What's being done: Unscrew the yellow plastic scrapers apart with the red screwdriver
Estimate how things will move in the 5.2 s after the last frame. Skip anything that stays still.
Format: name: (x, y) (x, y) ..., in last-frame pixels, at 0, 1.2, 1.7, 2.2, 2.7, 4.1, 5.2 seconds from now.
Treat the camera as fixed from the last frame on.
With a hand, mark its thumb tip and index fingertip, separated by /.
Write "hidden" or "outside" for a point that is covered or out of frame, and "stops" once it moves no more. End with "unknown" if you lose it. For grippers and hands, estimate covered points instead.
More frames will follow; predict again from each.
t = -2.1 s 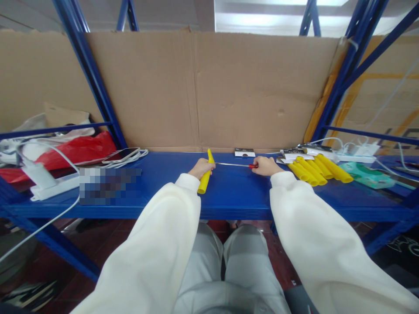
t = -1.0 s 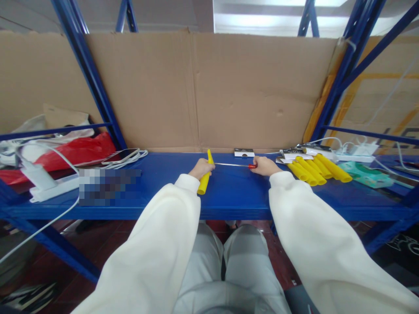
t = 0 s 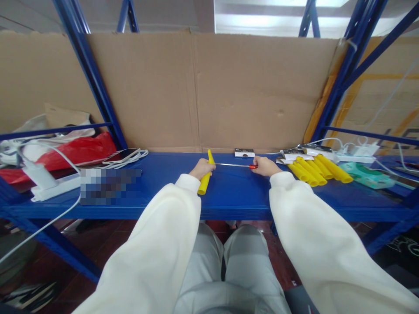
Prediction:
yellow plastic scraper: (207, 174) (208, 174) (213, 175) (220, 175) stops
red-handled screwdriver: (249, 167) (250, 168) (243, 170) (232, 163) stops
left hand: (214, 170)/(214, 168) (215, 170)/(214, 168) (223, 171)/(222, 169) (230, 170)/(229, 169) (229, 172)/(228, 170) (228, 171)/(227, 169) (227, 169)/(224, 166)
right hand: (253, 169)/(252, 167) (255, 169)/(253, 169) (247, 172)/(243, 171) (232, 164)/(230, 164) (234, 165)/(231, 167) (242, 155)/(238, 154) (254, 161)/(251, 160)

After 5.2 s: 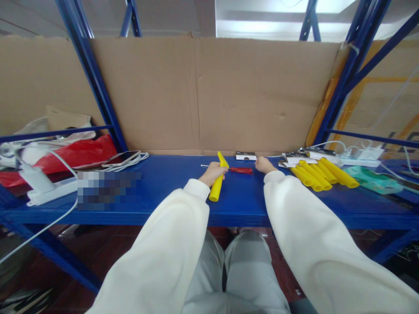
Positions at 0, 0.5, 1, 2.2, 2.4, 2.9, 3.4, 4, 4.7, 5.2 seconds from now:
yellow plastic scraper: (219, 178) (219, 178) (219, 178) (233, 171) (225, 170) (216, 175) (216, 175) (215, 176) (211, 175) (210, 174)
red-handled screwdriver: (234, 170) (234, 170) (234, 162) (244, 170) (234, 167) (234, 167) (234, 167) (234, 167) (244, 169) (249, 160)
left hand: (228, 172)/(226, 170) (227, 173)/(226, 170) (227, 172)/(226, 169) (237, 160)/(240, 157) (228, 160)/(232, 156) (222, 164)/(223, 161) (221, 166)/(224, 161) (221, 165)/(223, 162) (216, 168)/(211, 161) (216, 166)/(211, 160)
right hand: (255, 164)/(253, 163) (257, 163)/(251, 162) (248, 164)/(241, 159) (246, 172)/(239, 172) (247, 173)/(240, 172) (245, 168)/(237, 166) (240, 167)/(233, 165) (242, 159)/(240, 159) (249, 174)/(245, 170) (251, 165)/(250, 162)

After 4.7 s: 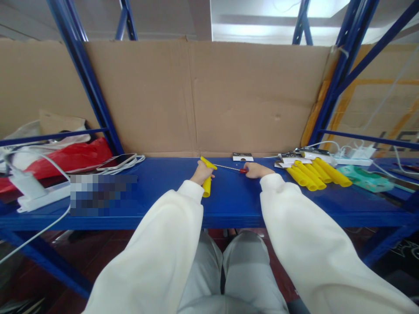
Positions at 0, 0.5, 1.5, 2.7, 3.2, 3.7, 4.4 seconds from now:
red-handled screwdriver: (240, 170) (245, 161) (247, 162) (246, 164) (246, 164) stops
right hand: (246, 175)/(242, 171) (247, 166)/(246, 163) (249, 165)/(249, 163) (246, 168)/(250, 166) (246, 168)/(250, 167) (246, 168)/(249, 166) (252, 164)/(251, 163)

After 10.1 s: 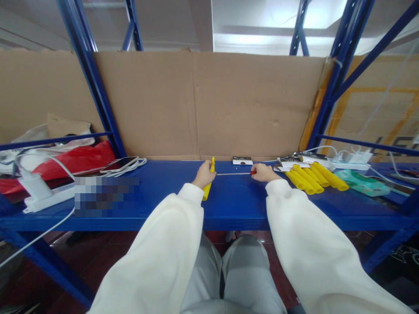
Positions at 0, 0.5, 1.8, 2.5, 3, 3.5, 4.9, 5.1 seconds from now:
yellow plastic scraper: hidden hidden (216, 181) (215, 181) (215, 181) (216, 180) (215, 165) (216, 171)
red-handled screwdriver: (250, 173) (240, 179) (243, 183) stops
small silver screw: hidden hidden (232, 164) (253, 170) stops
right hand: (254, 176)/(250, 175) (241, 181)/(234, 177) (233, 166)/(230, 169) (255, 168)/(254, 168) (254, 172)/(250, 172) (255, 171)/(251, 168) (254, 172)/(249, 170) (246, 172)/(238, 169)

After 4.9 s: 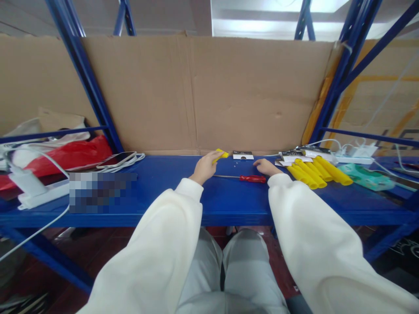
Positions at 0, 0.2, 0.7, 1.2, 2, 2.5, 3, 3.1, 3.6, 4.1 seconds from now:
yellow plastic scraper: (215, 160) (216, 166) (220, 167) stops
thin metal strip: hidden hidden hidden hidden (235, 160) (249, 158) (258, 164) (255, 165) (255, 165) hidden
left hand: (214, 164)/(225, 153) (215, 169)/(226, 163) (216, 173)/(227, 168) stops
right hand: (255, 167)/(250, 164) (246, 167)/(239, 164) (241, 169)/(232, 166) (240, 168)/(231, 165) (239, 161)/(240, 164) (251, 159)/(251, 158) (255, 164)/(260, 165) (253, 165)/(258, 165) (254, 165)/(259, 164) (234, 166)/(231, 164)

